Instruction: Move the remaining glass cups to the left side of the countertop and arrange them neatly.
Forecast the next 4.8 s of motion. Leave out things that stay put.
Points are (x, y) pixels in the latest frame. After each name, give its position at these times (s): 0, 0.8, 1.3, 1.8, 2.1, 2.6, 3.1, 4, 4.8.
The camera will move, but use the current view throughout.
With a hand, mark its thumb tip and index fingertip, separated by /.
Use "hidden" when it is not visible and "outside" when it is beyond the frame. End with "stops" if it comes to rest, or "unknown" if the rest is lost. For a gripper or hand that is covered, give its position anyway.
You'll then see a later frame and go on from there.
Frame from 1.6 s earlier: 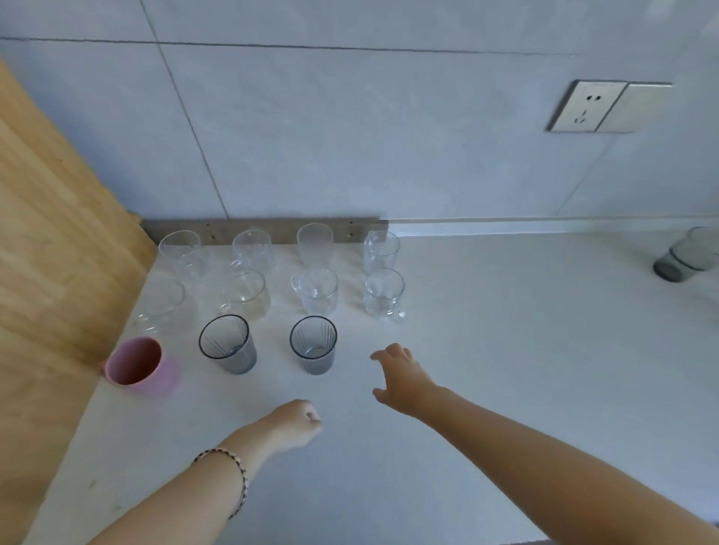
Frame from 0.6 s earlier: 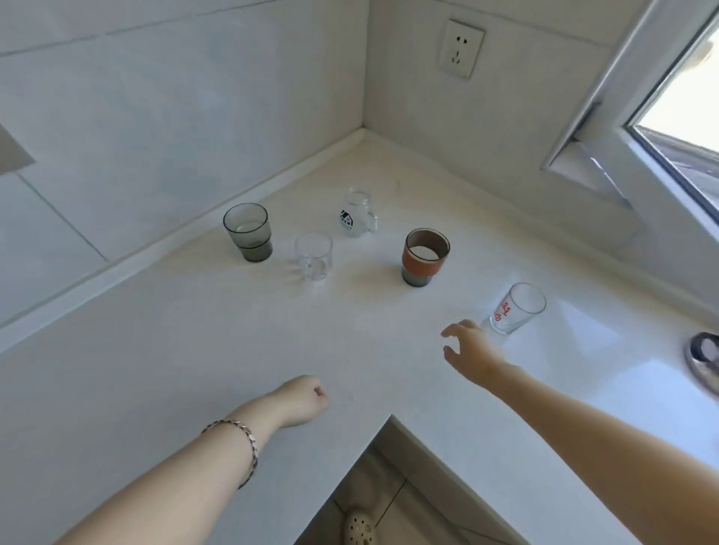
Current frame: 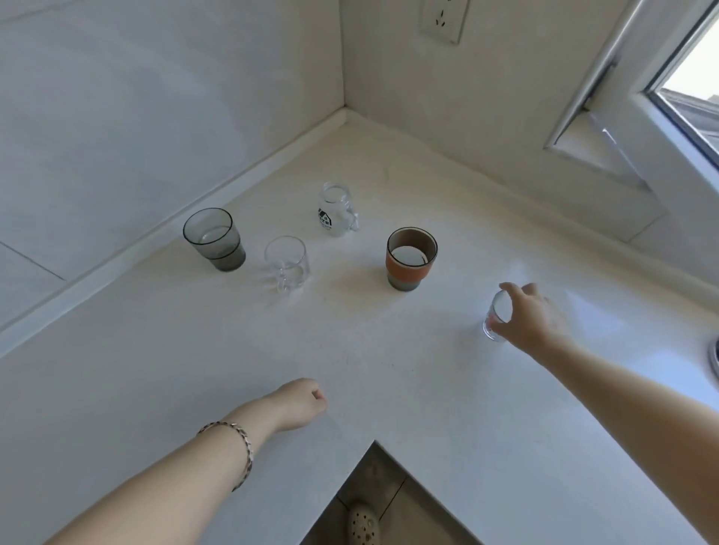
clear glass with red print: (500, 316) (118, 491) outside outside stops
wide clear glass mug: (288, 263) (288, 263) (288, 263) (288, 263) (288, 263) (288, 263) (284, 265) outside hidden
left hand: (322, 400)/(321, 406) outside outside outside outside (175, 431)/(165, 436) (177, 418)/(177, 422) outside unknown
right hand: (491, 317)/(502, 285) outside/(59, 486) outside outside outside (284, 318)/(290, 296) (291, 278)/(269, 241) outside unknown

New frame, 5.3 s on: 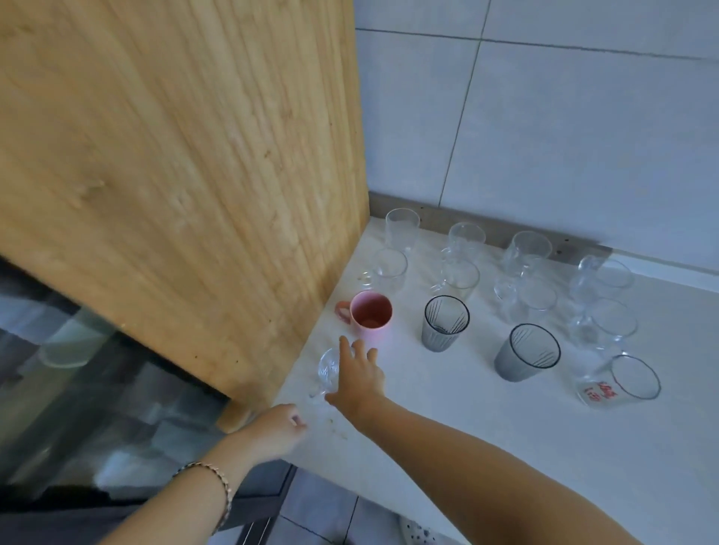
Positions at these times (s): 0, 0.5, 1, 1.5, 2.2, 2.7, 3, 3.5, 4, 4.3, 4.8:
smoky glass with orange band: outside outside outside outside outside outside outside outside (640, 507) (488, 406) (427, 379)
left hand: (306, 419)/(304, 428) (380, 441)/(379, 445) outside outside outside outside outside outside outside (417, 476)/(421, 484) (383, 431)/(385, 434)
right hand: (329, 393)/(346, 335) (475, 470)/(481, 448) outside outside outside outside outside outside outside/(620, 436) (480, 442)/(474, 359) (409, 412)/(431, 332)

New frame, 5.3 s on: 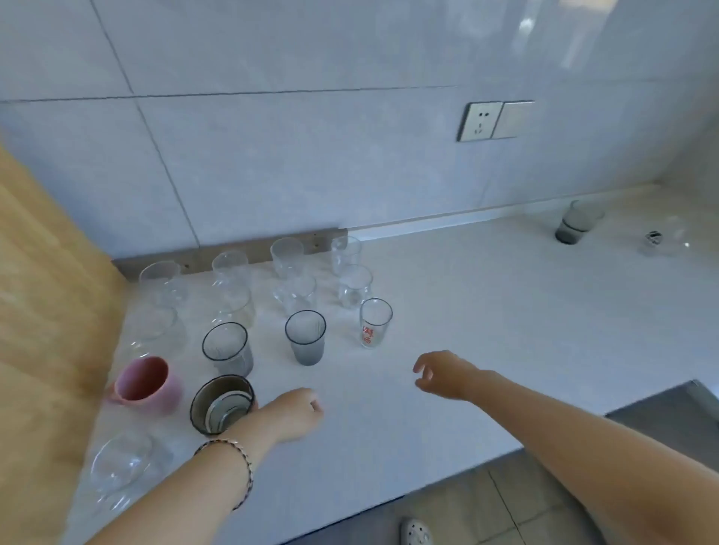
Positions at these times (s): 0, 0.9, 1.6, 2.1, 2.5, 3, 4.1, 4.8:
glass jar mug with black logo: (665, 237) (665, 237) (665, 237) (674, 241) (711, 262) (699, 335) (325, 386) (313, 389)
left hand: (317, 410)/(320, 414) (653, 321)/(666, 322) (641, 267)/(649, 266) (618, 267)/(622, 268) (635, 275)/(640, 277) (612, 364)/(620, 370) (281, 462)/(282, 470) (377, 408)/(377, 412)
right hand: (417, 381)/(414, 373) outside (717, 254)/(717, 258) (688, 244)/(681, 253) outside outside (343, 391)/(350, 408) (426, 396)/(423, 388)

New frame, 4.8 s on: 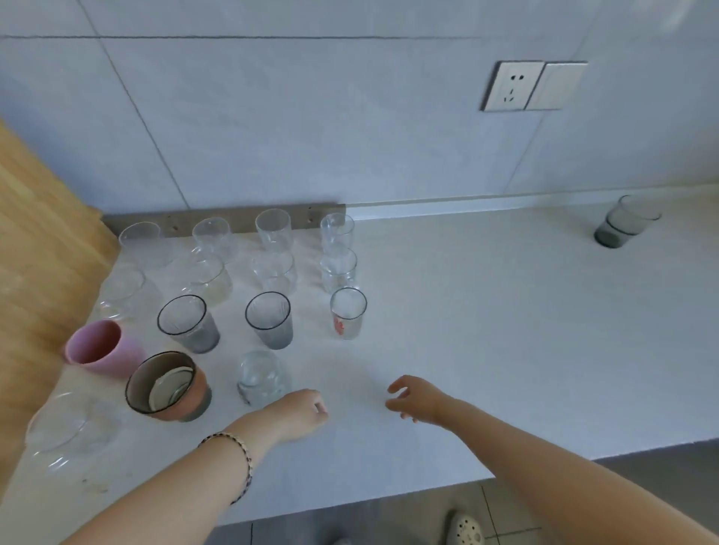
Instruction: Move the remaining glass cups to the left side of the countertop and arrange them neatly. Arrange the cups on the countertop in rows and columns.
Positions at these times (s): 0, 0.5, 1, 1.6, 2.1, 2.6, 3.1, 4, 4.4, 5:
smoky gray stepped tumbler: (625, 221) (625, 221) (633, 222) (623, 229) (534, 282) (395, 348) (355, 373) (359, 376) hidden hidden
clear glass cup with handle: (145, 244) (145, 244) (145, 244) (145, 244) (145, 244) (145, 244) (145, 244) (145, 244) (145, 244) (157, 236)
left hand: (325, 408)/(326, 413) (533, 322)/(542, 322) (573, 287)/(574, 291) (530, 296)/(532, 301) (438, 339)/(447, 341) (296, 412)/(293, 418) (263, 452)/(264, 457) (116, 317)/(128, 325) (99, 248)/(101, 259) (172, 242)/(148, 222)
right hand: (386, 403)/(388, 392) (632, 337)/(634, 339) (647, 225)/(671, 203) (622, 230)/(643, 202) (537, 295)/(529, 246) (385, 373)/(390, 306) (348, 408)/(363, 334) (238, 308)/(249, 297) (183, 246)/(196, 241) (197, 237)/(222, 213)

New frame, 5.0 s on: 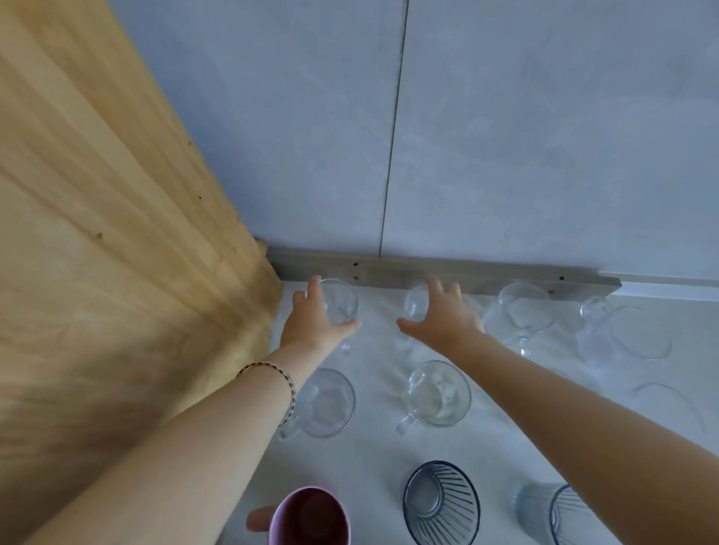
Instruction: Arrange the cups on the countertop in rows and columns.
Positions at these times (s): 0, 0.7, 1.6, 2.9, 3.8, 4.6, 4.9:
clear glass cup with handle: (627, 336) (627, 336) (627, 336) (602, 323) (614, 326) stops
clear glass mug: (324, 402) (324, 402) (324, 402) (324, 402) (324, 402) (337, 391) (338, 386)
yellowish clear glass mug: (437, 393) (437, 393) (437, 393) (437, 393) (437, 393) (411, 392) (411, 393)
left hand: (360, 319)/(321, 277) (363, 324)/(343, 268) (537, 349)/(519, 281) (555, 329)/(520, 276) (349, 398)/(326, 345) (374, 422)/(330, 361) (370, 413)/(328, 350)
right hand: (398, 319)/(425, 275) (401, 332)/(404, 267) (641, 349)/(675, 297) (595, 348)/(597, 282) (444, 427)/(464, 353) (395, 427)/(425, 356) (395, 427)/(423, 356)

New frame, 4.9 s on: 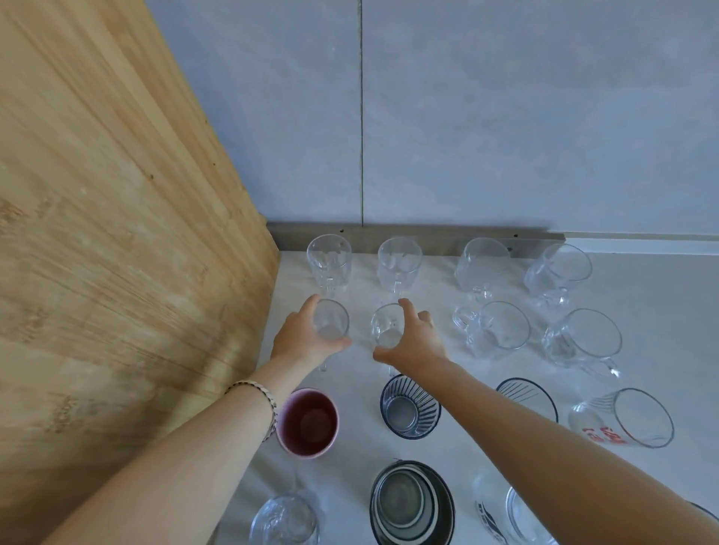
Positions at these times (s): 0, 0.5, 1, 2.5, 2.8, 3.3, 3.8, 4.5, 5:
ribbed gray glass: (410, 406) (410, 406) (410, 406) (410, 406) (410, 406) (402, 407) (395, 425) stops
left hand: (354, 339)/(320, 295) (366, 319)/(326, 281) (477, 334)/(534, 305) (530, 345)/(487, 288) (411, 351)/(407, 341) (334, 455)/(286, 381) (342, 458)/(308, 389) (342, 446)/(294, 372) (549, 447)/(513, 361)
right hand: (375, 351)/(399, 298) (398, 336)/(427, 285) (584, 371)/(589, 302) (570, 360)/(592, 306) (537, 394)/(526, 379) (390, 447)/(417, 379) (381, 464)/(407, 387) (401, 464)/(418, 392) (616, 437)/(649, 375)

